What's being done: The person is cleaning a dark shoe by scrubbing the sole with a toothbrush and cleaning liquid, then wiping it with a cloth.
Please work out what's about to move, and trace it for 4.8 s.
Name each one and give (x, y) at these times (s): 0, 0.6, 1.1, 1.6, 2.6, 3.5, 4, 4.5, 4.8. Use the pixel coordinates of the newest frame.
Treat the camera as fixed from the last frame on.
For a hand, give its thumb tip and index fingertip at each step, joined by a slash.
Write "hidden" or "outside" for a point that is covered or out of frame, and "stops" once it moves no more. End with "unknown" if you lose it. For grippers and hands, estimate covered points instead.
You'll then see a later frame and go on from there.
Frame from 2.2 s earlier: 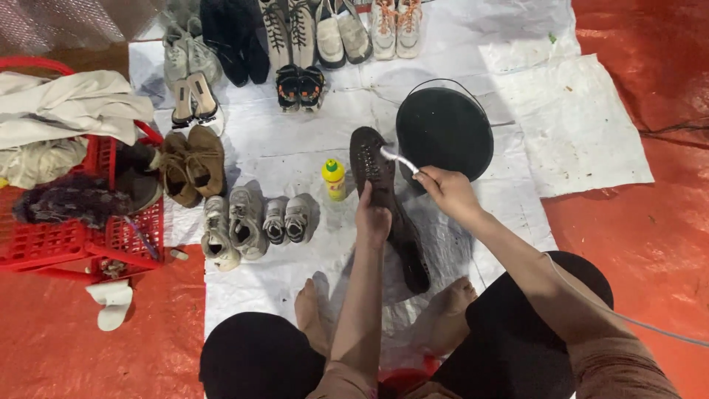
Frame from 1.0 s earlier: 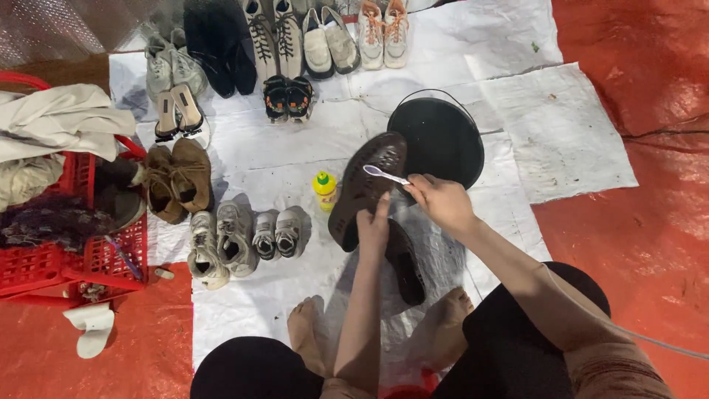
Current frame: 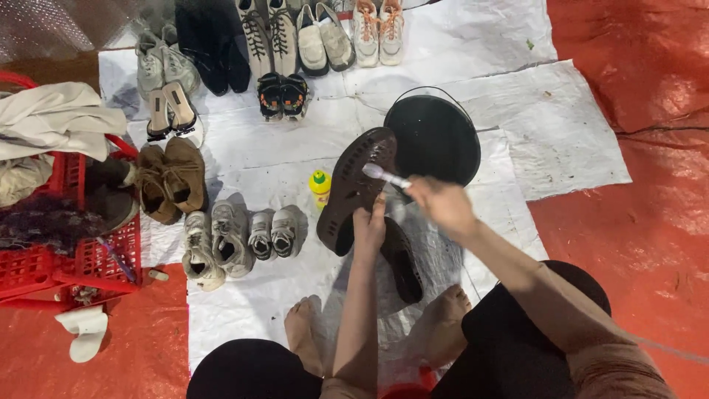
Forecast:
white and purple toothbrush: (393, 180) (414, 161) (410, 166) (400, 185) (398, 185) (387, 181) (409, 161) (386, 185) (421, 153)
left hand: (377, 196)/(387, 189) (383, 185)/(360, 190) (364, 192)/(373, 195) (374, 201)/(378, 188) (375, 190)/(362, 203) (390, 193)/(385, 186) (379, 193)/(374, 184) (389, 196)/(385, 188) (384, 197)/(379, 187)
right hand: (410, 188)/(411, 182) (421, 175)/(423, 169) (421, 179)/(421, 172) (414, 191)/(413, 185) (413, 189)/(412, 184) (403, 192)/(404, 186) (421, 178)/(419, 173) (403, 192)/(407, 187) (430, 170)/(431, 168)

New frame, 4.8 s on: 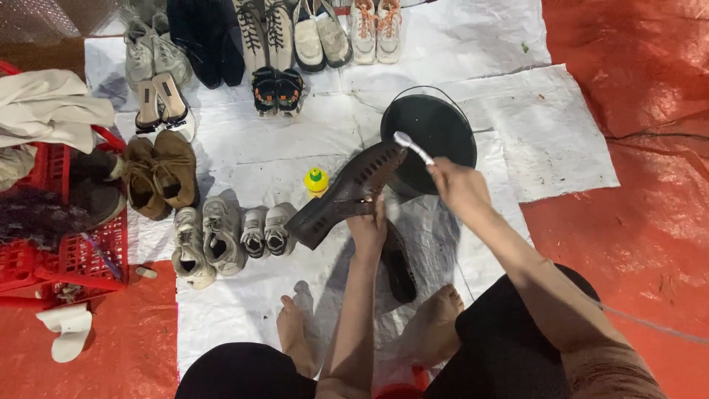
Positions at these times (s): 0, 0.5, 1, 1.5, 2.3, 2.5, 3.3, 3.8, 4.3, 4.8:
dark brown perforated shoe: (347, 193) (358, 187) (366, 189) (357, 188) (368, 186) (380, 191) (363, 190) (372, 189) stops
white and purple toothbrush: (420, 152) (405, 164) (419, 157) (386, 187) (391, 192) (418, 152) (393, 200) (173, 353) (202, 379) (282, 296)
left hand: (382, 196)/(376, 186) (375, 196)/(368, 186) (380, 196)/(368, 183) (378, 197)/(383, 190) (364, 195)/(369, 195) (366, 196)/(367, 196) (344, 194)/(349, 195) (366, 211)/(363, 193) (363, 201)/(371, 193) (366, 202)/(365, 185)
right hand: (429, 170)/(430, 167) (422, 174)/(421, 170) (425, 177)/(425, 172) (408, 192)/(404, 187) (409, 195)/(410, 190) (428, 169)/(427, 159) (408, 204)/(408, 199) (231, 347)/(227, 345) (212, 381)/(206, 375) (268, 328)/(264, 322)

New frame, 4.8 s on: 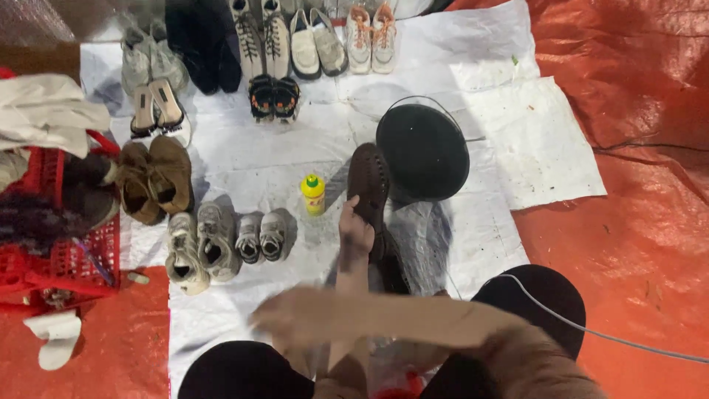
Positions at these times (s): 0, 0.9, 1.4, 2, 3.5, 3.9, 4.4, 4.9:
white and purple toothbrush: (281, 301) (380, 198) (387, 193) (388, 193) (390, 204) (411, 196) (403, 183) (404, 207)
left hand: (363, 208)/(362, 191) (347, 186)/(363, 182) (377, 213)/(384, 221) (387, 202)/(391, 216) (347, 197)/(364, 188) (318, 190)/(342, 177) (346, 193)/(358, 184) (349, 194)/(363, 188)
right hand: (268, 333)/(263, 327) (396, 198)/(398, 197) (404, 198)/(408, 199) (403, 197)/(411, 201) (403, 206)/(408, 205) (424, 202)/(425, 205) (405, 205)/(403, 200) (418, 208)/(419, 205)

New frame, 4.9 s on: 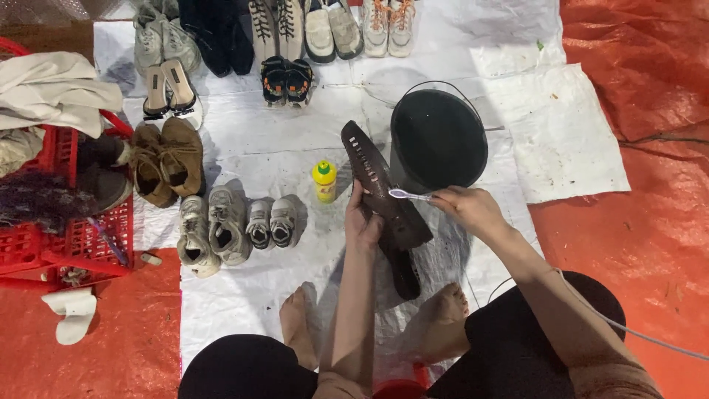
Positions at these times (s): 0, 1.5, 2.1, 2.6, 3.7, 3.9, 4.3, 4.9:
dark brown perforated shoe: (383, 187) (388, 192) (363, 184) (429, 190) (394, 192) (386, 201) (381, 212) (393, 205)
white and purple toothbrush: (418, 196) (419, 186) (444, 174) (500, 137) (425, 182) (458, 152) (426, 170) (453, 153)
left hand: (361, 181)/(375, 175) (364, 181)/(381, 180) (337, 177)/(350, 174) (449, 211)/(442, 216) (388, 185)/(381, 175) (383, 184)/(370, 178) (385, 212)/(366, 195) (392, 213)/(373, 190)
right hand: (432, 197)/(433, 194) (431, 191)/(437, 186) (452, 187)/(452, 199) (476, 184)/(476, 164) (437, 185)/(444, 187) (469, 160)/(471, 159) (441, 167)/(443, 173) (462, 162)/(469, 177)

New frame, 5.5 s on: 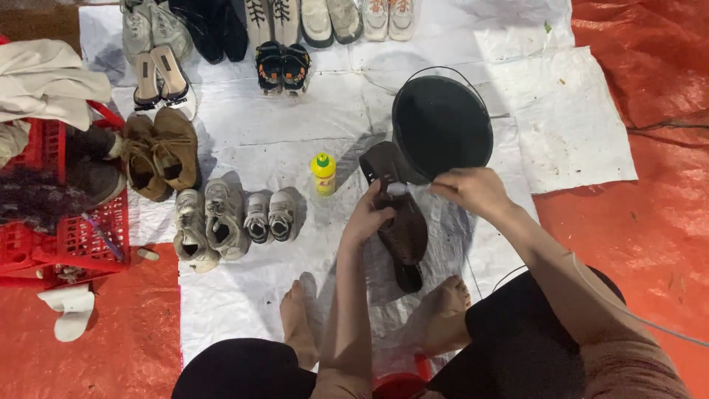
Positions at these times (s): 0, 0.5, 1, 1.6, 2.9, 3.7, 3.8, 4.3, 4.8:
dark brown perforated shoe: (397, 204) (405, 213) (402, 201) (393, 194) (374, 186) (376, 189) (372, 191) (372, 201) (370, 195)
white and purple toothbrush: (417, 188) (436, 155) (428, 178) (429, 166) (409, 190) (404, 193) (401, 194) (409, 180) (399, 197)
left hand: (392, 215)/(388, 181) (413, 211)/(412, 194) (410, 208)/(408, 184) (396, 191)/(392, 172) (375, 193)/(374, 184) (358, 178)/(362, 173) (348, 168)/(359, 168) (326, 183)/(357, 196) (327, 186)/(350, 198)
right hand: (430, 188)/(437, 187) (446, 168)/(451, 170) (442, 179)/(448, 178) (442, 170)/(452, 174) (428, 188)/(437, 193) (419, 192)/(430, 188) (419, 192)/(429, 190) (423, 189)/(436, 198) (416, 203)/(429, 209)

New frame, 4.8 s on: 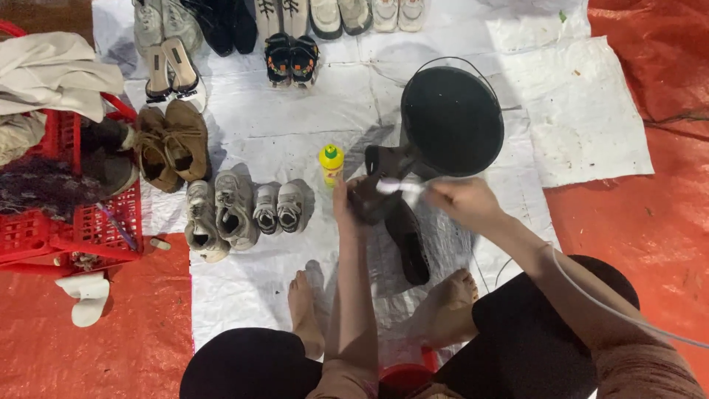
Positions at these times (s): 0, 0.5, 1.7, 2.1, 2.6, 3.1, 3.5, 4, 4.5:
dark brown perforated shoe: (379, 185) (388, 188) (380, 204) (393, 197) (392, 195) (392, 196) (395, 193) (387, 196) (385, 201)
white and purple toothbrush: (408, 187) (403, 207) (446, 163) (470, 137) (423, 183) (421, 196) (418, 197) (416, 183) (406, 190)
left hand: (335, 176)/(359, 188) (378, 180)/(378, 200) (387, 174)/(367, 178) (381, 173)/(368, 180) (379, 173)/(379, 171) (376, 164)/(379, 196) (375, 166)/(384, 192) (379, 165)/(377, 166) (367, 166)/(365, 172)
right hand: (425, 193)/(438, 200) (418, 201)/(427, 200) (466, 163)/(467, 167) (486, 155)/(494, 163) (446, 189)/(441, 183) (435, 195)/(439, 191) (433, 192)/(443, 192) (432, 185)/(436, 179) (425, 191)/(429, 184)

